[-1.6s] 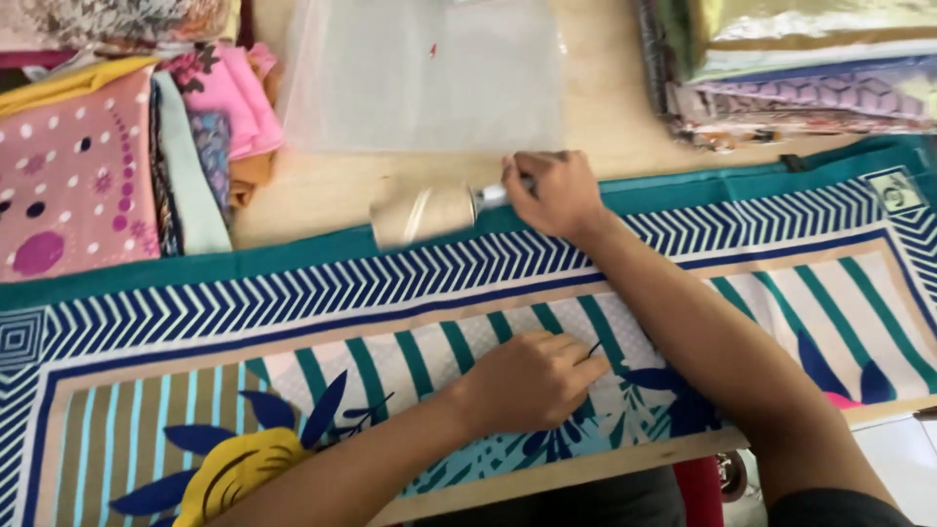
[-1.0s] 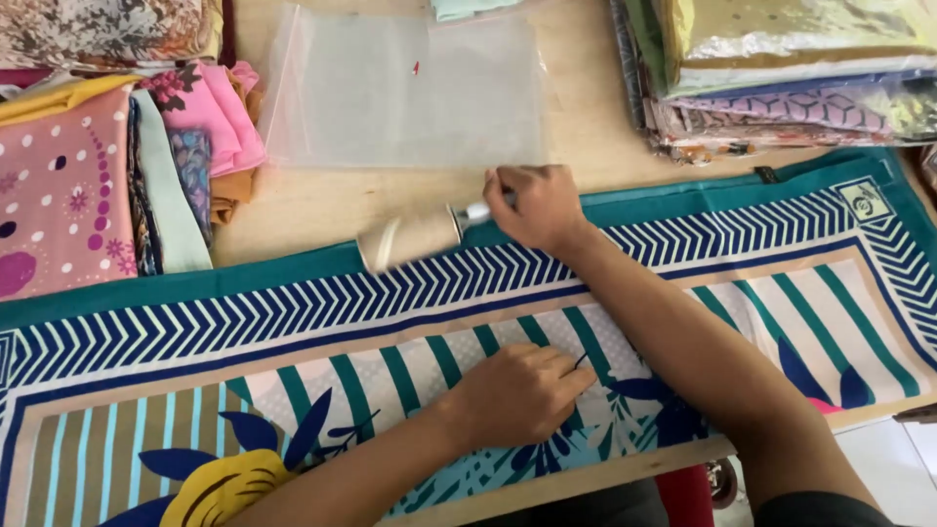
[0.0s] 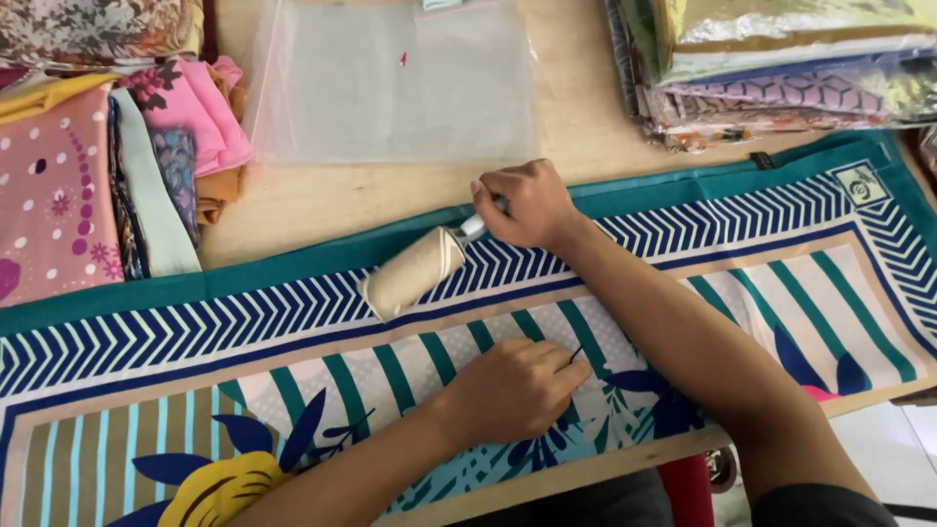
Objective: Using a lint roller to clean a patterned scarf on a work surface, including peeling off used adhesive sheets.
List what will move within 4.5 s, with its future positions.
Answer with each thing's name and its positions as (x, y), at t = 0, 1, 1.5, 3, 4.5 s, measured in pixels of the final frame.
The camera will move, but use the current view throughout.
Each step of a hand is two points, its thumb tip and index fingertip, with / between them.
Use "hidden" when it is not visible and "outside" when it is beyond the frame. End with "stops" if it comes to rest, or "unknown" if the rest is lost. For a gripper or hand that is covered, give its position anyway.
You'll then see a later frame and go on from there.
lint roller with white handle: (430, 262) (420, 247) (429, 263) (417, 240) (435, 258)

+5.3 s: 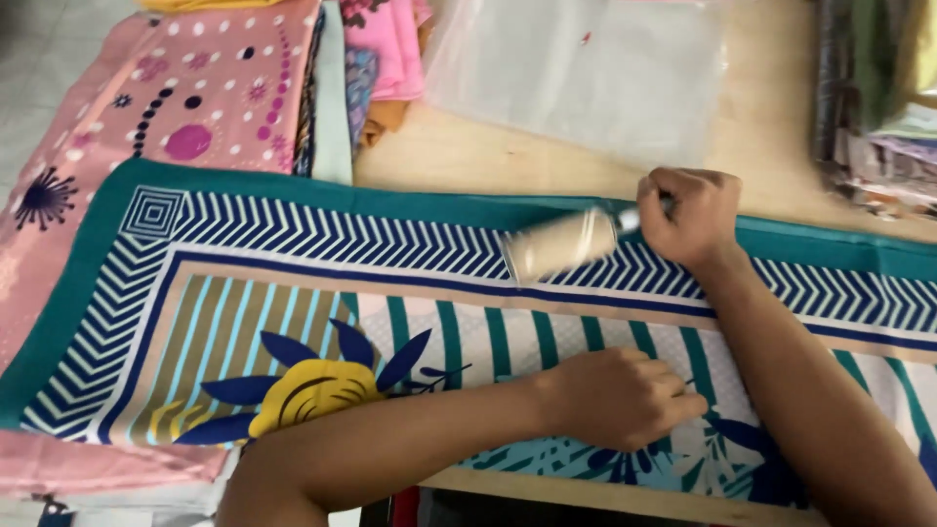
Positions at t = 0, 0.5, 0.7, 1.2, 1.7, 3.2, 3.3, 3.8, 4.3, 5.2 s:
lint roller with white handle: (580, 239) (572, 237) (580, 190) (591, 231) (571, 194) (559, 202) (559, 201) (563, 196) (558, 213) (555, 240)
right hand: (653, 172)/(670, 215) (643, 172)/(659, 213) (662, 157)/(673, 200) (664, 169)/(666, 204) (619, 170)/(640, 185) (597, 213)/(629, 201) (598, 214)/(630, 201) (602, 209)/(637, 196) (598, 220)/(632, 205) (596, 232)/(629, 225)

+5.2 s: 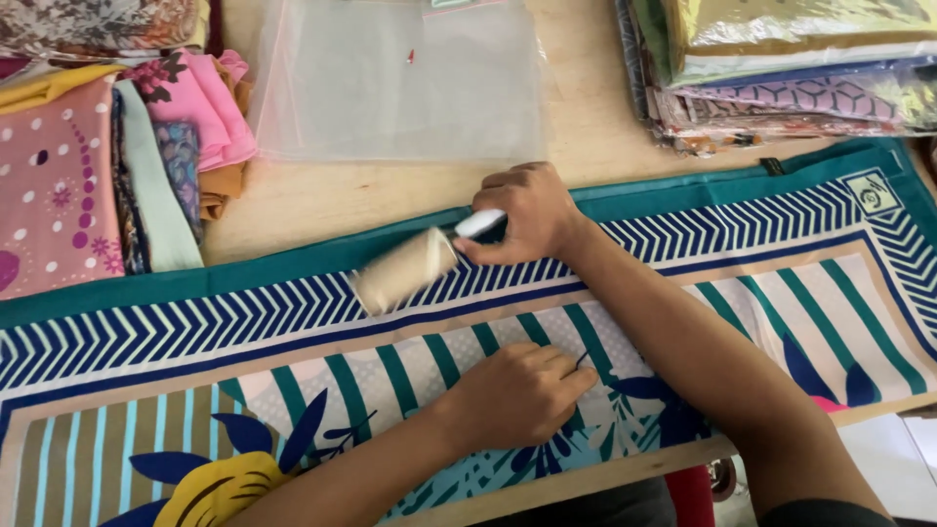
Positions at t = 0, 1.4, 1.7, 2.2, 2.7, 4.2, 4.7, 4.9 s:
lint roller with white handle: (422, 259) (425, 226) (443, 259) (455, 281) (448, 239) (490, 212) (511, 258) (489, 236)
left hand: (586, 388)/(589, 383) (581, 395)/(578, 396) (584, 397)/(571, 405) (589, 396)/(592, 388) (587, 391)/(597, 382) (583, 389)/(580, 388) stops
right hand: (455, 242)/(488, 225) (478, 177)/(508, 212) (502, 207)/(544, 246) (504, 232)/(537, 253) (515, 208)/(543, 238) (556, 172)/(584, 212) (553, 186)/(583, 220) (554, 177)/(579, 218)

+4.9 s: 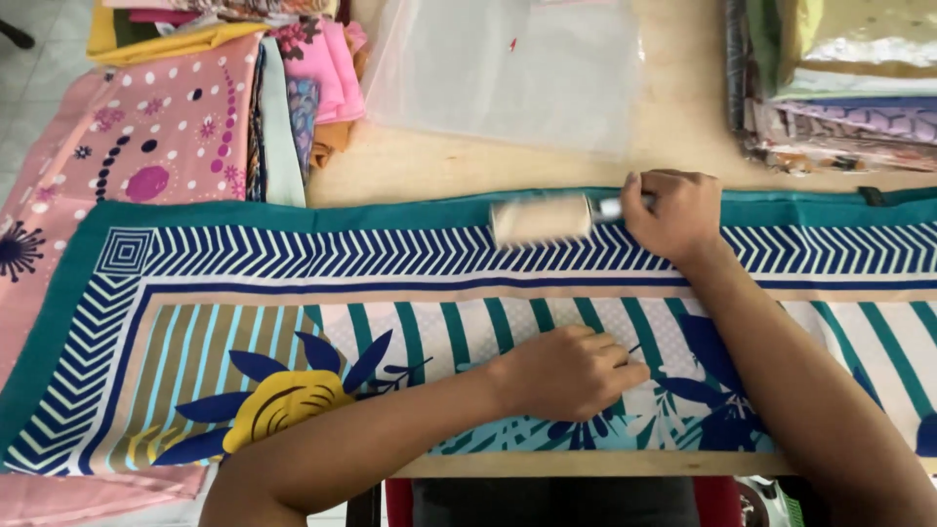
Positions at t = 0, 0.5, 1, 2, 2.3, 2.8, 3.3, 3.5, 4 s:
lint roller with white handle: (559, 218) (567, 217) (567, 246) (565, 200) (562, 192) (569, 223) (548, 233) (552, 204) (575, 254)
right hand: (634, 169)/(652, 213) (642, 168)/(660, 216) (634, 177)/(655, 218) (648, 157)/(661, 207) (642, 159)/(659, 202) (638, 170)/(641, 206) (623, 180)/(626, 214) (629, 174)/(631, 208) (638, 178)/(643, 213)

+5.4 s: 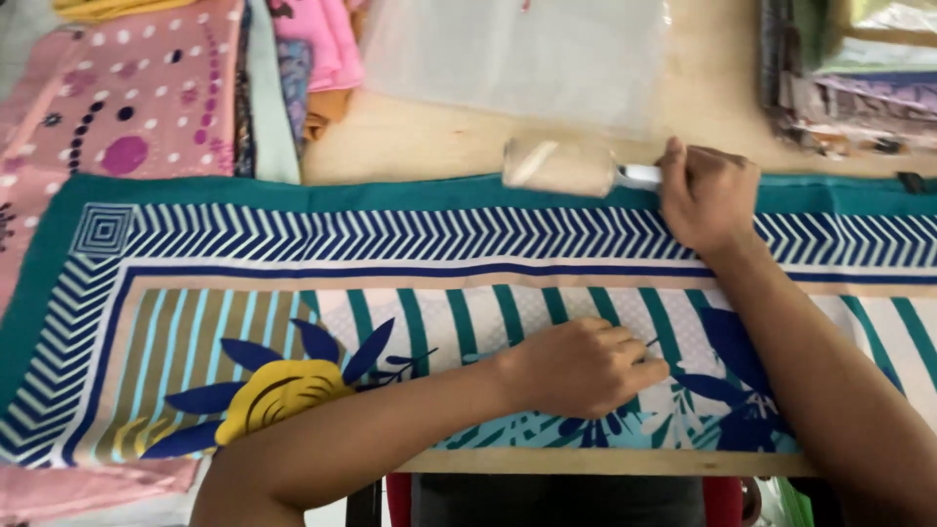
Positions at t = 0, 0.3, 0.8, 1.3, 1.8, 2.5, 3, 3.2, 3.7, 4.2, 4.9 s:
lint roller with white handle: (578, 168) (576, 167) (586, 196) (600, 227) (615, 172) (630, 178) (634, 195) (627, 208) (658, 169) (640, 238) (640, 240)
left hand: (644, 367)/(647, 371) (656, 374)/(641, 369) (649, 372)/(642, 367) (649, 373)/(643, 368) (641, 368)/(639, 370) (637, 370)/(642, 372) (648, 381)/(631, 379) (648, 378)/(611, 384) stops
right hand: (678, 138)/(684, 201) (667, 143)/(679, 197) (670, 154)/(658, 189) (675, 154)/(684, 191) (699, 135)/(719, 189) (711, 144)/(732, 198) (720, 155)/(726, 209) (718, 160)/(737, 210) (756, 150)/(763, 201) (736, 163)/(748, 221) (729, 161)/(748, 219)

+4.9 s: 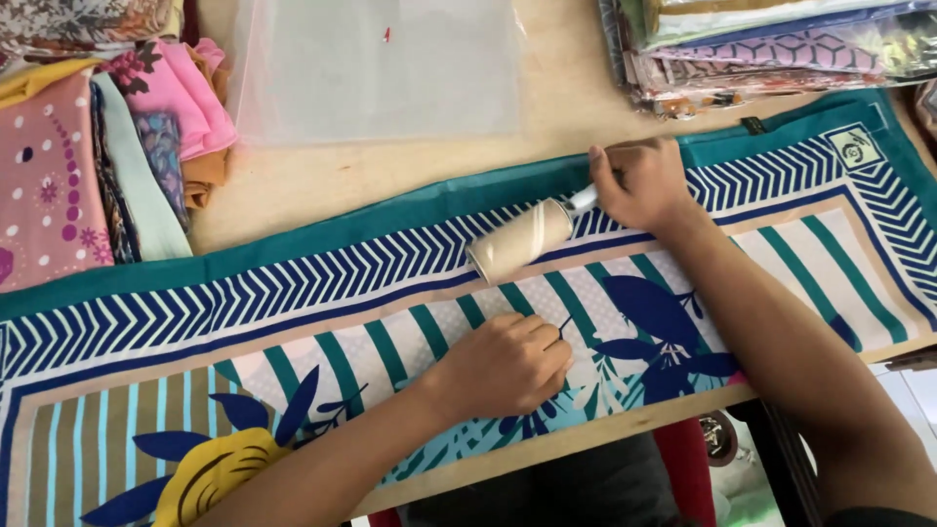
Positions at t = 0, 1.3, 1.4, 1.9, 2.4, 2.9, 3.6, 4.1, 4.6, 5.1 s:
lint roller with white handle: (536, 231) (513, 212) (514, 213) (510, 210) (506, 218) (499, 174) (488, 185) (495, 225) (495, 215) (503, 243)
right hand: (589, 144)/(621, 191) (550, 211)/(542, 190) (551, 213)/(543, 193) (548, 212)/(545, 189) (546, 214)/(541, 193) (537, 191)/(538, 169) (526, 197)/(527, 174) (529, 220)/(527, 199) (532, 211)/(531, 194) (541, 228)/(543, 204)

